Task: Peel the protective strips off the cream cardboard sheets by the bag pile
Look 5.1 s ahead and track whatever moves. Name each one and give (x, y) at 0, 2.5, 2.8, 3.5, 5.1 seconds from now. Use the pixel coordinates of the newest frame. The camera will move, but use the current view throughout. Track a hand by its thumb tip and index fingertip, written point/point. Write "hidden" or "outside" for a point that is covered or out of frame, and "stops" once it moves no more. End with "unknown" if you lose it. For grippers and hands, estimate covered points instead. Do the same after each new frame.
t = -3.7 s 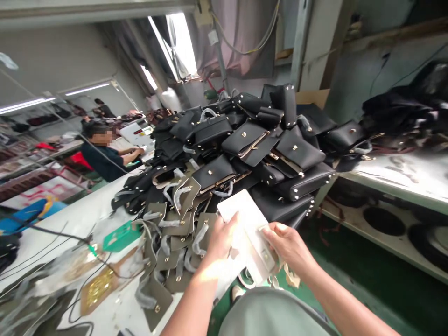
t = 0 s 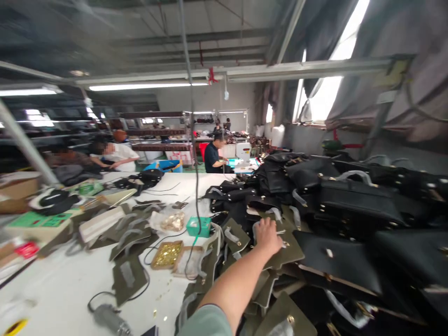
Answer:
cream and olive bag flap: (281, 245) hidden hidden outside hidden

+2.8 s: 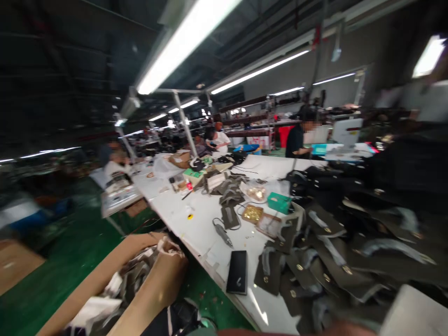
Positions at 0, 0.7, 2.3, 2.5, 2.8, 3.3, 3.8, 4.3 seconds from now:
cream and olive bag flap: hidden (411, 247) (411, 247) (411, 247) (412, 229) (409, 259) outside hidden

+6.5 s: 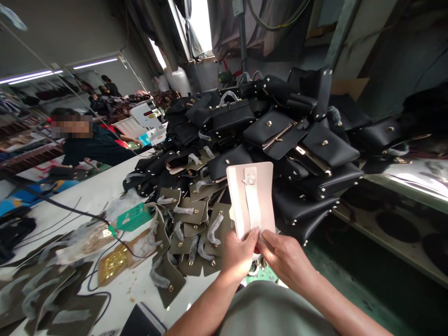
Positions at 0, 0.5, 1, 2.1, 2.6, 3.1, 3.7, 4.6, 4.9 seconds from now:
cream and olive bag flap: (252, 203) (441, 182) hidden hidden hidden hidden hidden hidden hidden
cream and olive bag flap: (206, 154) (206, 154) (206, 154) (206, 154) (195, 160) (196, 181) (235, 231) (244, 217) (252, 232)
long tape strip with paper backing: (260, 257) (322, 264) (401, 273) hidden hidden hidden (263, 241) (267, 248) (264, 241)

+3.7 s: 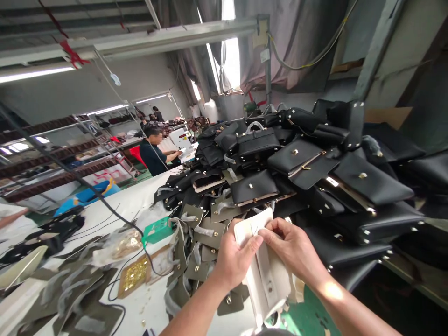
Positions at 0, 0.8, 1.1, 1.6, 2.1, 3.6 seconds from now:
cream and olive bag flap: (263, 266) (270, 251) (281, 271) (261, 235) (267, 227) hidden
long tape strip with paper backing: (297, 286) (300, 296) (296, 285) (290, 270) (292, 288) outside
left hand: (258, 235)/(254, 227) (265, 216)/(261, 213) (265, 237)/(266, 231) (263, 250)/(270, 251) (281, 260)/(280, 249) outside
right hand: (261, 229)/(269, 241) (285, 260)/(289, 271) (287, 251)/(291, 266) (283, 248)/(291, 264) (282, 256)/(287, 279) outside

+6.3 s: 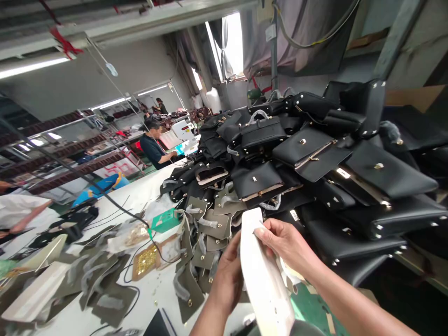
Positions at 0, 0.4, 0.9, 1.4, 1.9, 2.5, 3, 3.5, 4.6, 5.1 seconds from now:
cream and olive bag flap: (265, 275) (289, 289) (293, 304) (269, 265) (280, 274) (275, 250) (271, 230) (258, 230) (302, 236) outside
long tape strip with paper backing: (289, 277) (318, 298) (314, 295) (315, 307) (316, 317) (307, 263) (293, 279) (287, 272) (308, 285) outside
right hand: (259, 229)/(267, 243) (278, 237)/(283, 253) (274, 241)/(288, 258) unknown

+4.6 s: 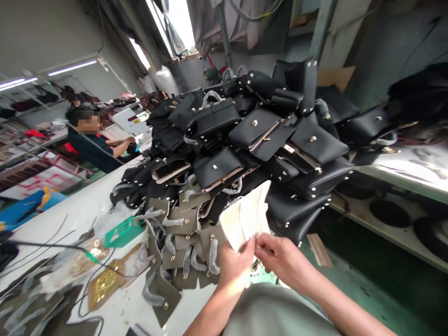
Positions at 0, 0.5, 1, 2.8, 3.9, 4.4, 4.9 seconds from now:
cream and olive bag flap: (246, 220) (441, 266) hidden hidden hidden hidden hidden
long tape strip with paper backing: (258, 261) (334, 271) outside (193, 306) hidden hidden hidden
left hand: (253, 239)/(251, 234) (397, 277)/(390, 262) outside (167, 283)/(179, 268) unknown

